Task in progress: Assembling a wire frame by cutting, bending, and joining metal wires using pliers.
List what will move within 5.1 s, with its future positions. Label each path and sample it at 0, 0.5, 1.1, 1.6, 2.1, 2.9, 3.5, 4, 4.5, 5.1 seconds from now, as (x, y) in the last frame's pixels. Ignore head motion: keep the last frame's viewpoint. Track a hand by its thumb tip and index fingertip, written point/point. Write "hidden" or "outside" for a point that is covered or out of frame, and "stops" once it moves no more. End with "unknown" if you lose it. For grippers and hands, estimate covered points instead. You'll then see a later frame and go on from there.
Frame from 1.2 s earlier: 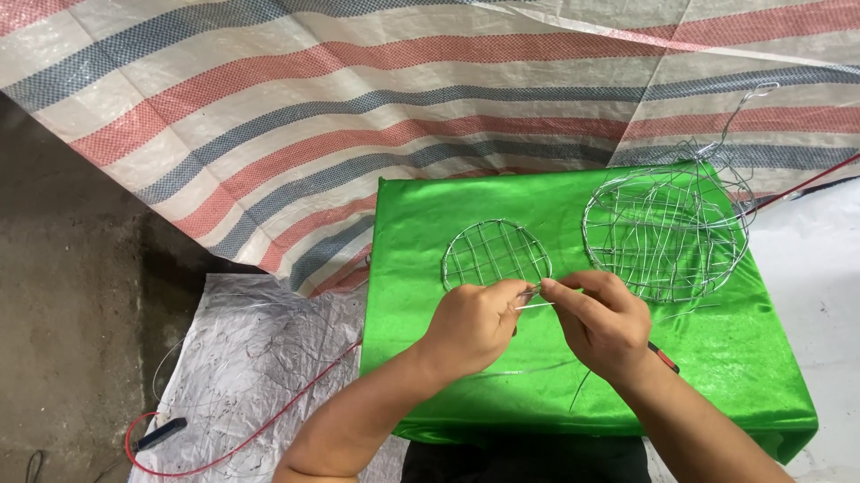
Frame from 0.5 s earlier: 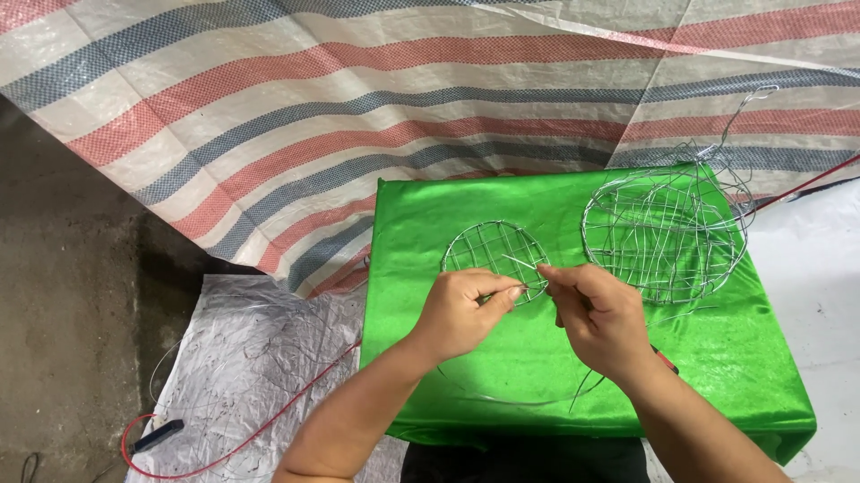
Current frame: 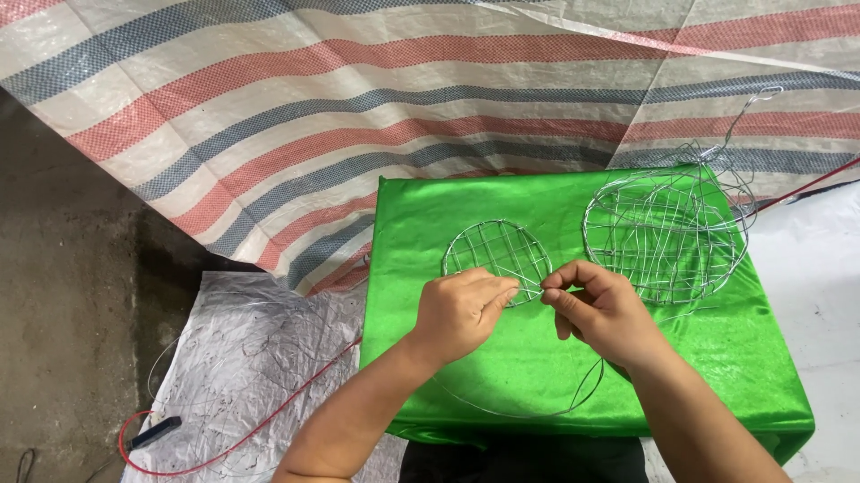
thin silver wire hoop: (516, 350) (516, 351) (521, 363) (532, 385) (555, 385) (547, 363) (527, 282) (506, 309) (502, 280) (491, 263)
left hand: (510, 288)/(521, 287) (514, 280)/(520, 278) (503, 277)/(519, 270) (507, 283)/(503, 288) (511, 318)/(513, 331) (503, 290)/(511, 303) (442, 280)/(462, 262) (408, 287)/(432, 266) (391, 292)/(427, 277) (403, 249)/(424, 240)
right hand: (550, 295)/(546, 294) (556, 275)/(552, 261) (560, 283)/(544, 285) (558, 296)/(552, 270) (552, 289)/(546, 290) (547, 287)/(543, 290) (608, 232)/(605, 228) (589, 252)/(581, 244) (596, 248)/(585, 243) (564, 260)/(564, 242)

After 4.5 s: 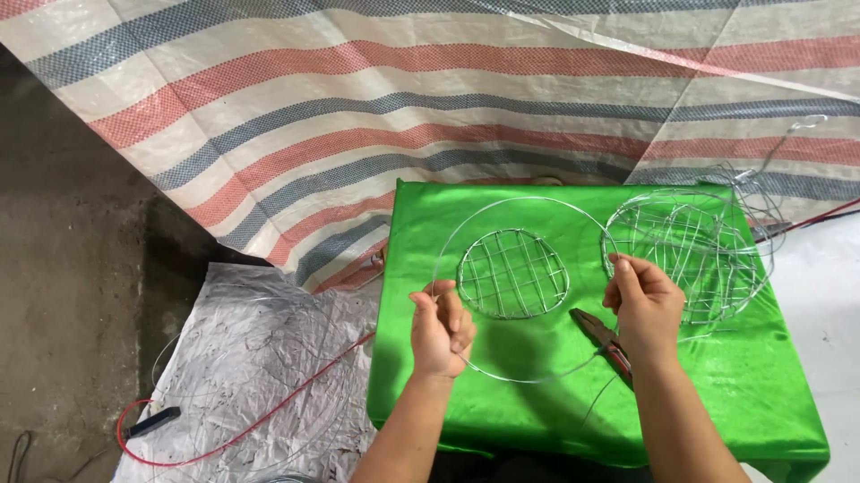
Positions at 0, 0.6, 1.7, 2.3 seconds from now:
thin silver wire hoop: (525, 290) (510, 271) (512, 268) (514, 264)
left hand: (411, 295)/(449, 282) (423, 252)/(444, 244) (449, 252)/(439, 234) (448, 252)/(441, 234)
right hand: (623, 263)/(612, 257) (584, 273)/(584, 254) (581, 273)/(585, 258) (591, 272)/(592, 251)

